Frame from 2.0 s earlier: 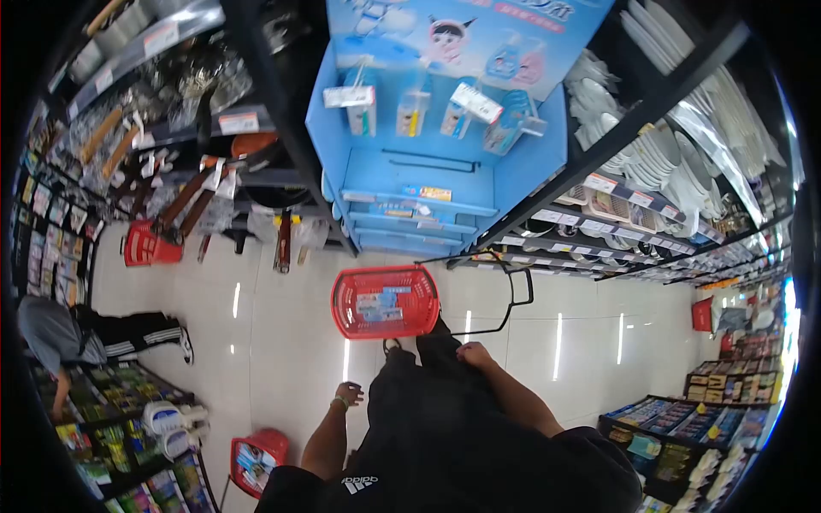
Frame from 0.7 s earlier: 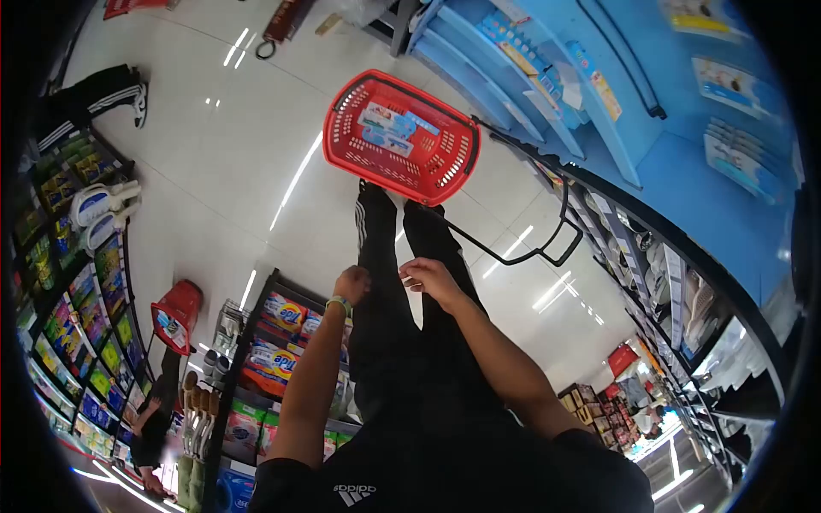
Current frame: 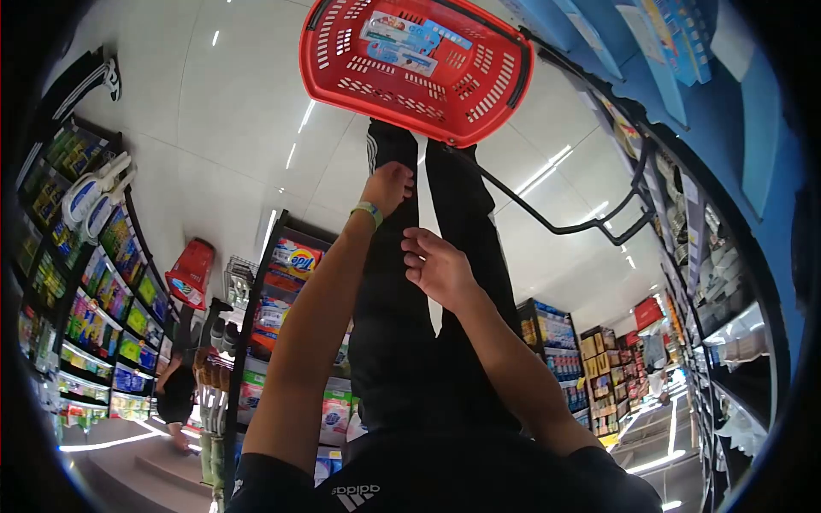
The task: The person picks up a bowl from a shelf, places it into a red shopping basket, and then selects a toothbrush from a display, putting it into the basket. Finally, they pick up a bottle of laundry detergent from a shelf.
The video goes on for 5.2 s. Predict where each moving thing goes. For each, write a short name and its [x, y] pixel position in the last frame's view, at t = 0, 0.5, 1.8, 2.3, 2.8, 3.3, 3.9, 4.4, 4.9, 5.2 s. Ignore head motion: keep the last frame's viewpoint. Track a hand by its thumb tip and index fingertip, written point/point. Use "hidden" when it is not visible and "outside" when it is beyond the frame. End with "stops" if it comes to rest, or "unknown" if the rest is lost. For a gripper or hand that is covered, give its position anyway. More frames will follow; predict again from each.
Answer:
blue and orange toothpaste box: [448, 35] [448, 35] [448, 35] [434, 67] [445, 83] [462, 198] [431, 439] [456, 454] [639, 482] [695, 417]
left hand: [402, 172]/[409, 178] [416, 86]/[417, 82] [415, 58]/[414, 49] [420, 67]/[422, 55] [427, 86]/[419, 75] [418, 199]/[419, 175] [372, 394]/[385, 387] [409, 430]/[418, 396] [600, 496]/[686, 485] unknown
right hand: [425, 241]/[411, 234] [439, 191]/[422, 184] [467, 152]/[451, 142] [462, 158]/[445, 149] [462, 168]/[449, 159] [525, 304]/[519, 293] [504, 435]/[510, 409] [511, 456]/[518, 425] [628, 458]/[676, 427] [661, 392]/[683, 365]

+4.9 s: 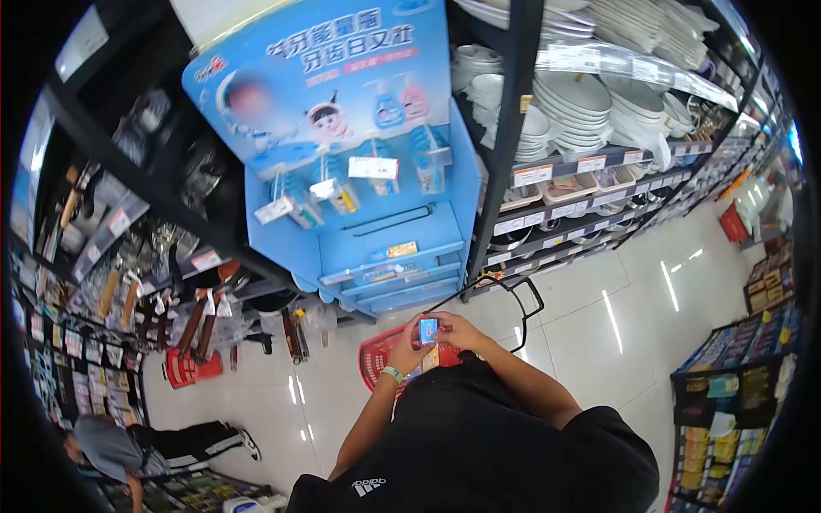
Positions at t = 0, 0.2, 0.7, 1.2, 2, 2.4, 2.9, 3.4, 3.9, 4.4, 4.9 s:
blue and orange toothpaste box: [428, 331] [425, 313] [433, 234] [424, 227] [394, 242] [394, 242] [399, 246] [399, 248] stops
blue and orange toothpaste box: [395, 251] [395, 251] hidden hidden [433, 238] [436, 240] stops
left hand: [434, 345]/[418, 314] [422, 305]/[403, 290] [420, 231]/[403, 233] [424, 225]/[409, 226] [442, 238]/[434, 226] [437, 232]/[433, 225] [420, 246]/[412, 237] [440, 258]/[429, 240] [433, 327]/[433, 326] [410, 416]/[415, 419] [418, 411]/[420, 408]
right hand: [434, 335]/[429, 319] [467, 317]/[464, 305] [525, 382]/[529, 382] [534, 366]/[532, 363] [540, 354]/[536, 353] [540, 352]/[536, 352] [537, 356]/[533, 355] [538, 360]/[533, 360] [536, 371]/[533, 372] [526, 392]/[524, 392] [515, 403]/[512, 404]

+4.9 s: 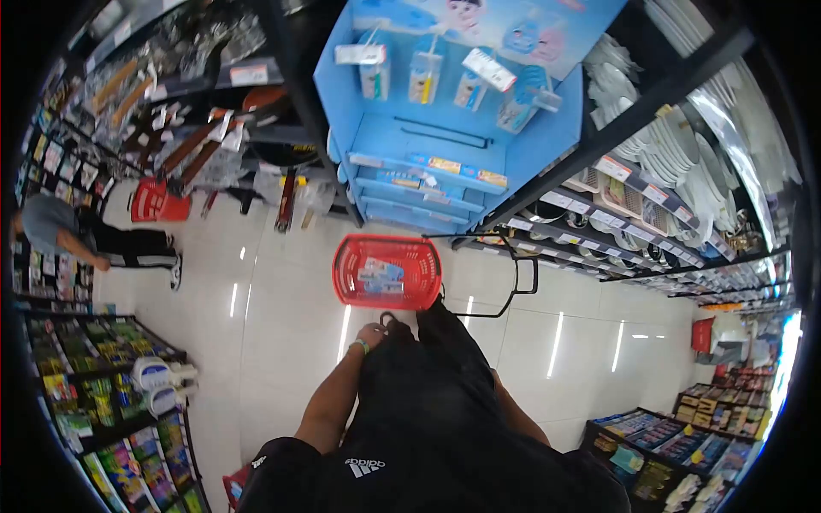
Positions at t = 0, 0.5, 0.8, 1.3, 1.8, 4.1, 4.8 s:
blue toothbrush pack: [382, 285] [382, 285] [382, 285] [382, 285] [382, 285] [375, 287] [388, 306]
left hand: [381, 332]/[384, 330] [351, 392]/[355, 393] [358, 367]/[362, 364] [354, 350]/[358, 346] [352, 339]/[352, 339] [368, 280]/[365, 282] [363, 304]/[361, 305]
right hand: [481, 367]/[476, 366] [469, 370]/[463, 369] [471, 366]/[469, 367] [464, 346]/[468, 345] [463, 343]/[461, 339] [400, 295]/[402, 295] [431, 296]/[435, 301]

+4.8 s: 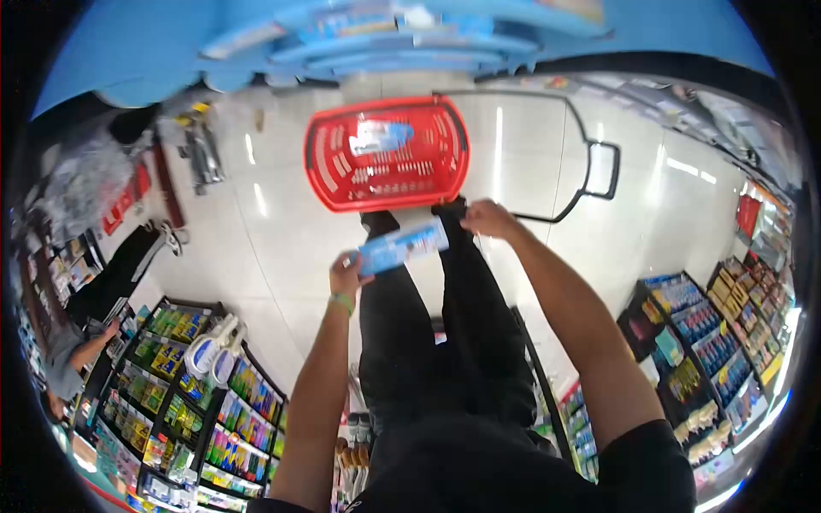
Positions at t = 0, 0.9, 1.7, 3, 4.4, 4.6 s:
blue toothbrush pack: [398, 246] [437, 289] [424, 268] hidden hidden hidden
left hand: [360, 254]/[358, 252] [370, 306]/[371, 290] [455, 339]/[459, 312] unknown
right hand: [464, 221]/[472, 225] [526, 267]/[512, 271] [500, 317]/[482, 302] [662, 184]/[631, 151] [513, 185]/[514, 178] [508, 249]/[509, 240]

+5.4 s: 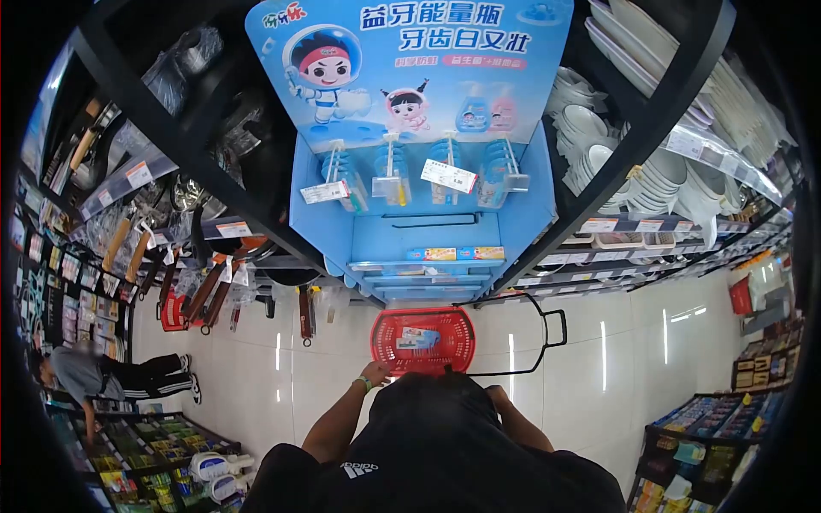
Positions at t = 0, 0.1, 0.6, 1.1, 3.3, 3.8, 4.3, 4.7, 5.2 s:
blue toothbrush pack with cartoon character: [419, 335] [419, 335] [419, 335] [419, 335] hidden [418, 354] [420, 377] [388, 367] [377, 333]
left hand: [390, 370]/[391, 370] [387, 378]/[388, 378] [383, 405]/[384, 406] [381, 405]/[384, 405] unknown

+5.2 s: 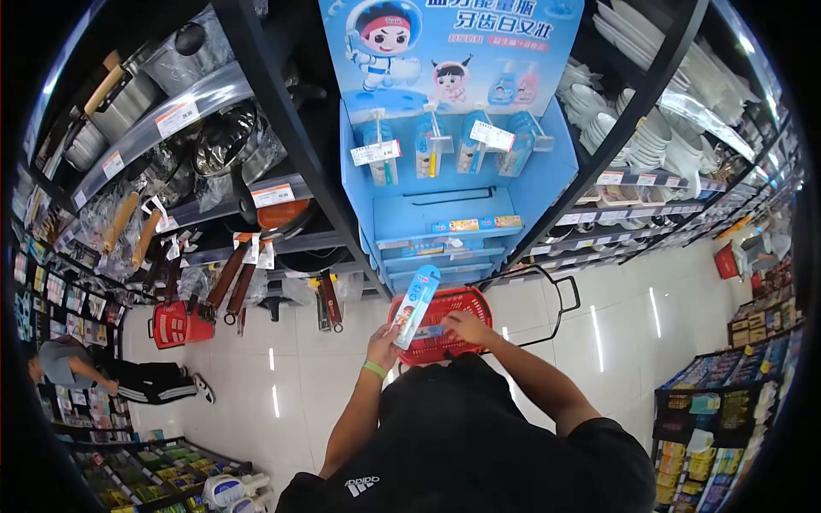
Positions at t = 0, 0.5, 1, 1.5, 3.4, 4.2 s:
blue toothbrush pack with cartoon character: [414, 307] [397, 314] [401, 292] [409, 204] [428, 154] [428, 154]
left hand: [394, 327]/[397, 326] [388, 341]/[387, 337] [391, 302]/[394, 297] [409, 212]/[410, 209] [383, 367]/[383, 366] [375, 370]/[377, 367]
right hand: [444, 323]/[444, 324] [406, 335]/[405, 333] [417, 311]/[416, 309] [435, 229]/[434, 225] [493, 347]/[494, 349] [469, 371]/[479, 373]

